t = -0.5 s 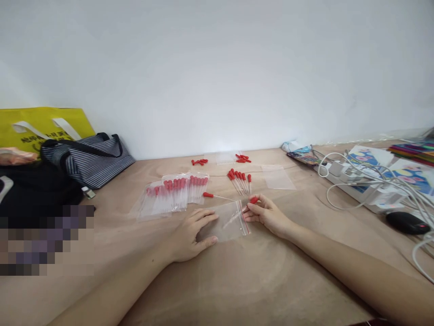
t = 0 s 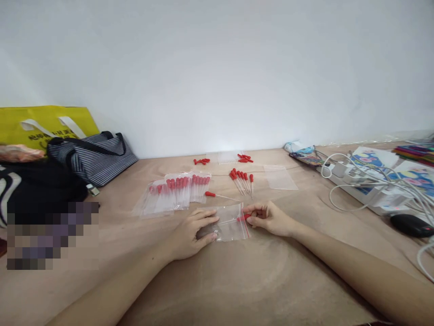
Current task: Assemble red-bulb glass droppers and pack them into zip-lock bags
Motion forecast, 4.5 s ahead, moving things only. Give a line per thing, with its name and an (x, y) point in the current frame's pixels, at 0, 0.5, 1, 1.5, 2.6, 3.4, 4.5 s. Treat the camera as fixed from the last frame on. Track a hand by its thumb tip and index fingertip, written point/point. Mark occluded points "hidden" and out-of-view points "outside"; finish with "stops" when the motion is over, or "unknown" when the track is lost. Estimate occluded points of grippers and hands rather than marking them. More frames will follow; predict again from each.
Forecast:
red-bulb glass dropper: (234, 220) (226, 225) (230, 225) (228, 228) (231, 225) stops
red-bulb glass dropper: (220, 197) (220, 197) (220, 197) (220, 197) (266, 192) (266, 199) (264, 199)
right hand: (246, 222)/(242, 216) (239, 224)/(243, 211) (247, 221)/(249, 206) (251, 221)/(241, 205) (273, 182)/(272, 184) (273, 189)/(275, 188) (268, 193)/(272, 192)

